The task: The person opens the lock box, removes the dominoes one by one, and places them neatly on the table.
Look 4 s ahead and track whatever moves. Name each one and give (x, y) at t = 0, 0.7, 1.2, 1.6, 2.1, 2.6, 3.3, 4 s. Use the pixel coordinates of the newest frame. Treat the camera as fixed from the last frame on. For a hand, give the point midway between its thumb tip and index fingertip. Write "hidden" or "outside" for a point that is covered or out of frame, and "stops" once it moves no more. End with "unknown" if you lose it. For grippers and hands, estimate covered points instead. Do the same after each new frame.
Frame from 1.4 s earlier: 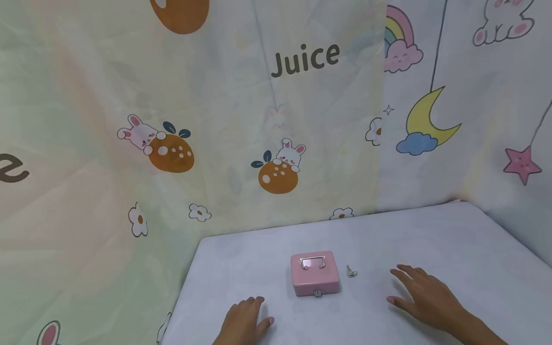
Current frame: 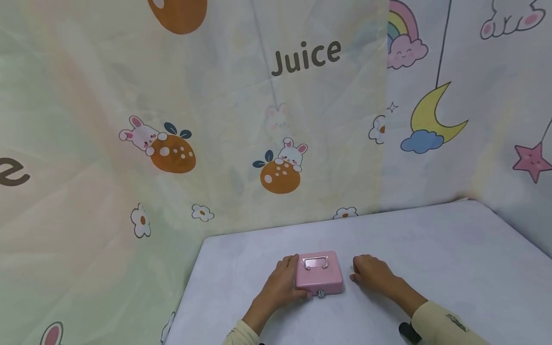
small silver keys on a ring: hidden hidden hidden hidden (356, 278) (354, 288) (334, 305) (327, 299)
right hand: (358, 279) (357, 279) (358, 278) (359, 278) (361, 275) (362, 295) (342, 313) (335, 303)

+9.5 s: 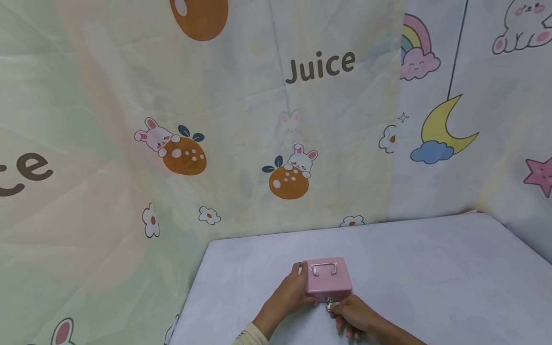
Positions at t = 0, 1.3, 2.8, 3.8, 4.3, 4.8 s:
left hand: (315, 282) (312, 282) (310, 274) (307, 259) (304, 252) (303, 256)
right hand: (335, 317) (349, 282) (344, 271) (343, 257) (344, 250) (343, 248)

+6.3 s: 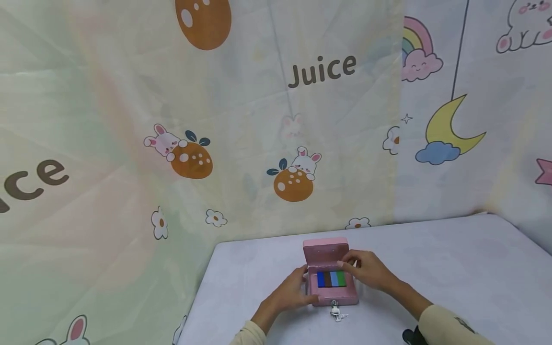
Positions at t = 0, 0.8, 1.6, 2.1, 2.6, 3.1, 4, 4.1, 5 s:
dark blue domino: (321, 279) (321, 279) (319, 281) (315, 284) (313, 284) (312, 284) (316, 281) (318, 281) (332, 284)
right hand: (342, 267) (325, 285) (320, 283) (315, 287) (312, 287) (313, 289) (318, 288) (319, 288) (334, 289)

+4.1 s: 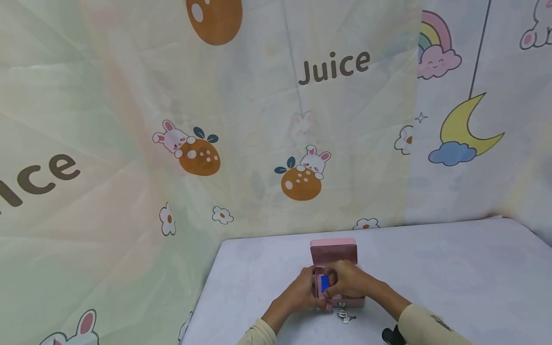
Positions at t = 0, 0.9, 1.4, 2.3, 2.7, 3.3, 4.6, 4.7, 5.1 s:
dark blue domino: (325, 283) (340, 285) (351, 283) (368, 284) (372, 285) (369, 286) stops
right hand: (326, 290) (342, 291) (351, 289) (370, 289) stops

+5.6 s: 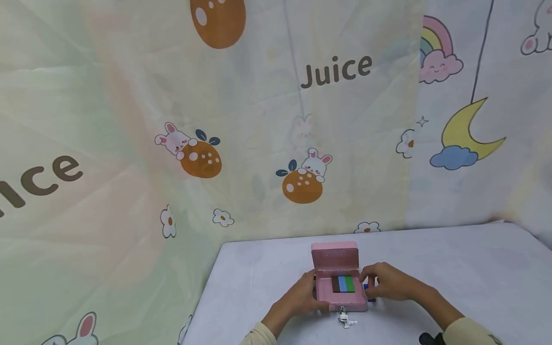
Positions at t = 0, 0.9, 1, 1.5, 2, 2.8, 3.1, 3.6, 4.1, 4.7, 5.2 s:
brown domino: (336, 285) (336, 285) (336, 285) (334, 288) (329, 291) (325, 291) stops
right hand: (363, 291) (339, 292) (339, 293) (336, 293) (330, 293) (326, 295) stops

